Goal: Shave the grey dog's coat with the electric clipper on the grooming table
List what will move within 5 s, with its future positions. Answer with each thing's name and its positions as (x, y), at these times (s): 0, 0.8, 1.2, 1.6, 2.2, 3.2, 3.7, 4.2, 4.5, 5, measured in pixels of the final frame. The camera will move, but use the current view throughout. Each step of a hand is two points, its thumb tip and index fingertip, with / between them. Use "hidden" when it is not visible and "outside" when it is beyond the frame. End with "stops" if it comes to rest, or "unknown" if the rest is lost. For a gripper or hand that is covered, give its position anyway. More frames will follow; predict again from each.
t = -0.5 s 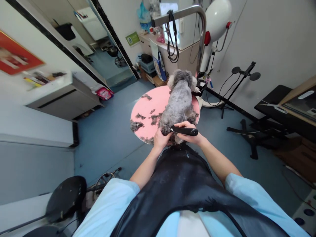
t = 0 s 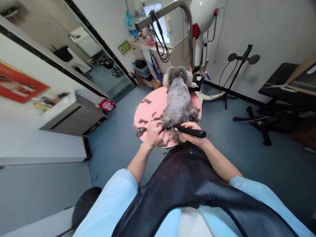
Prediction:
black and white electric clipper: (191, 132) (190, 128) (192, 128) (194, 130) (190, 127) (193, 130) (196, 128) (196, 125) (191, 135) (172, 136)
grey dog: (178, 102) (178, 99) (178, 98) (178, 97) (177, 96) (178, 97) stops
left hand: (166, 129)/(163, 132) (176, 101)/(177, 104) (178, 100)/(180, 102) (181, 102)/(183, 103) (184, 103)/(185, 104) (182, 100)/(184, 102) (182, 100)/(181, 101) (181, 98)/(178, 100) stops
right hand: (181, 134)/(183, 128) (187, 127)/(192, 125) (191, 126)/(191, 126) (192, 126)/(192, 127) (180, 124)/(187, 121) (196, 123)/(193, 127) (197, 122)/(194, 125) (196, 120)/(195, 122) (196, 134)/(192, 128) (173, 131)/(177, 128)

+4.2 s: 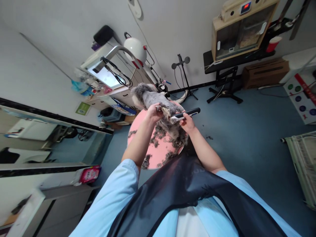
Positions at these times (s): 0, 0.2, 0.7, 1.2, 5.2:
black and white electric clipper: (186, 115) (188, 123) (175, 138) (169, 130) (189, 119)
left hand: (160, 104)/(158, 105) (161, 103)/(158, 104) (162, 103)/(159, 104) (162, 104)/(161, 105) (180, 124)/(175, 114)
right hand: (183, 111)/(184, 113) (191, 119)/(185, 119) (173, 133)/(174, 129) (165, 127)/(171, 125) (182, 121)/(185, 116)

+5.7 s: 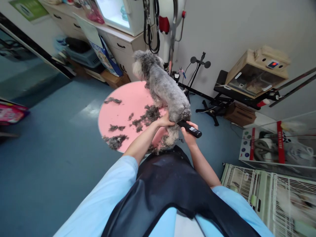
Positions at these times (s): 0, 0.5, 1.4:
black and white electric clipper: (190, 128) (193, 126) (188, 119)
right hand: (183, 126)/(189, 124) (186, 126)/(190, 122) (182, 121)/(183, 117)

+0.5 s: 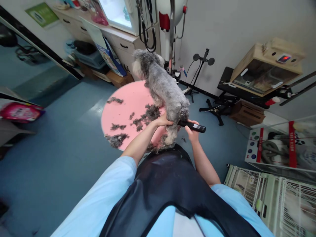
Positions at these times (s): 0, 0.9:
black and white electric clipper: (193, 126) (188, 118)
right hand: (186, 126)/(190, 122) (182, 120)/(183, 116)

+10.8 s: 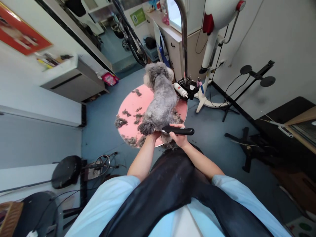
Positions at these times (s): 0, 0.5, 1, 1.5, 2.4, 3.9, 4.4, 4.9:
black and white electric clipper: (178, 130) (178, 136) (179, 133) (198, 122) (181, 114) (180, 115) (178, 106) (182, 89)
grey dog: (161, 102) (161, 102) (161, 103) (156, 103) (147, 109) (150, 109) (153, 109) (158, 108)
right hand: (170, 131)/(174, 126) (168, 138)/(174, 131) (172, 136)/(174, 134) (195, 120)/(194, 121) (174, 115)/(175, 112) (174, 114)/(175, 113) (175, 105)/(175, 104) (176, 91)/(177, 91)

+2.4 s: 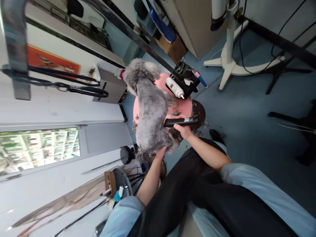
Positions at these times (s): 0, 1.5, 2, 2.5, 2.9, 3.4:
black and white electric clipper: (181, 122) (182, 119) (177, 108) (174, 89) (140, 75) (162, 100)
grey dog: (151, 113) (152, 113) (154, 115) (156, 116) (158, 118) (163, 118)
left hand: (167, 144)/(166, 140) (163, 144)/(163, 143) (146, 141)/(150, 140) unknown
right hand: (171, 126)/(172, 120) (174, 120)/(175, 117) (173, 109)/(174, 106) (166, 95)/(169, 92) (136, 82)/(142, 77) (155, 101)/(165, 98)

